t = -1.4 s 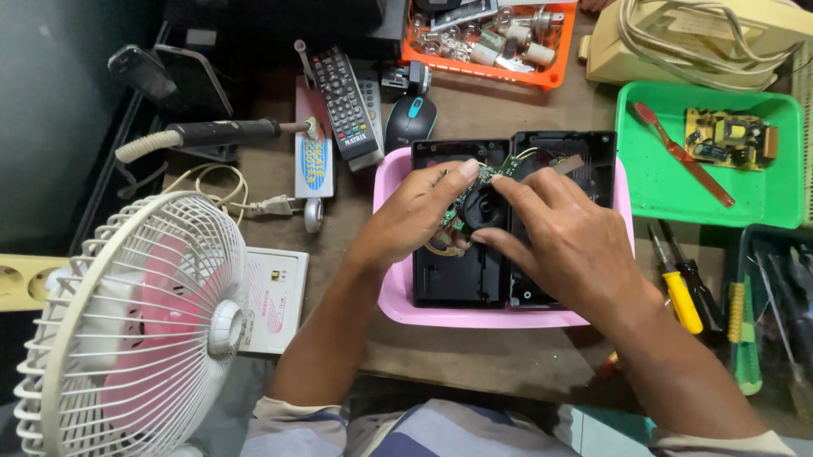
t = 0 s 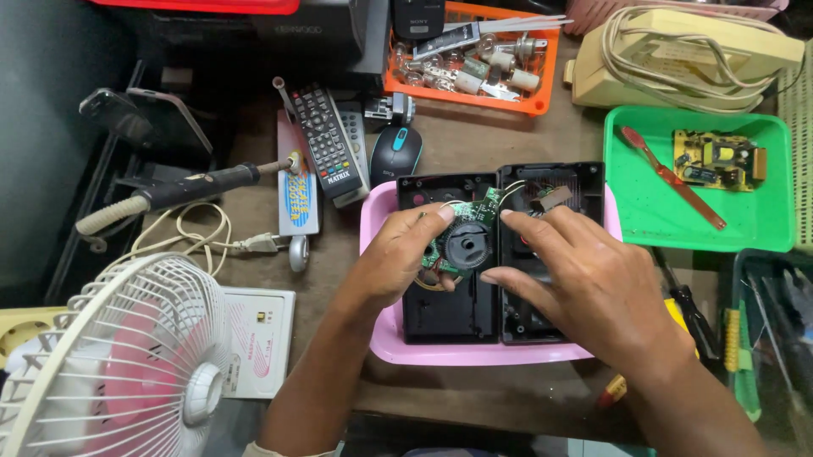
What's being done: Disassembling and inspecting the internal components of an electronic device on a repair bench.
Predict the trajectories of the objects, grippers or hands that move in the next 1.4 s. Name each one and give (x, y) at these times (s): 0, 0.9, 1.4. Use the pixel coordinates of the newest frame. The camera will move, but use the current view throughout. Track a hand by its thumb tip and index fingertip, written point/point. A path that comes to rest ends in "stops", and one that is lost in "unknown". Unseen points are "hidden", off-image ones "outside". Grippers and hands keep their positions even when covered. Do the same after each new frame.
right hand: (487, 275)/(510, 219) (469, 280)/(492, 229) (474, 286)/(489, 220)

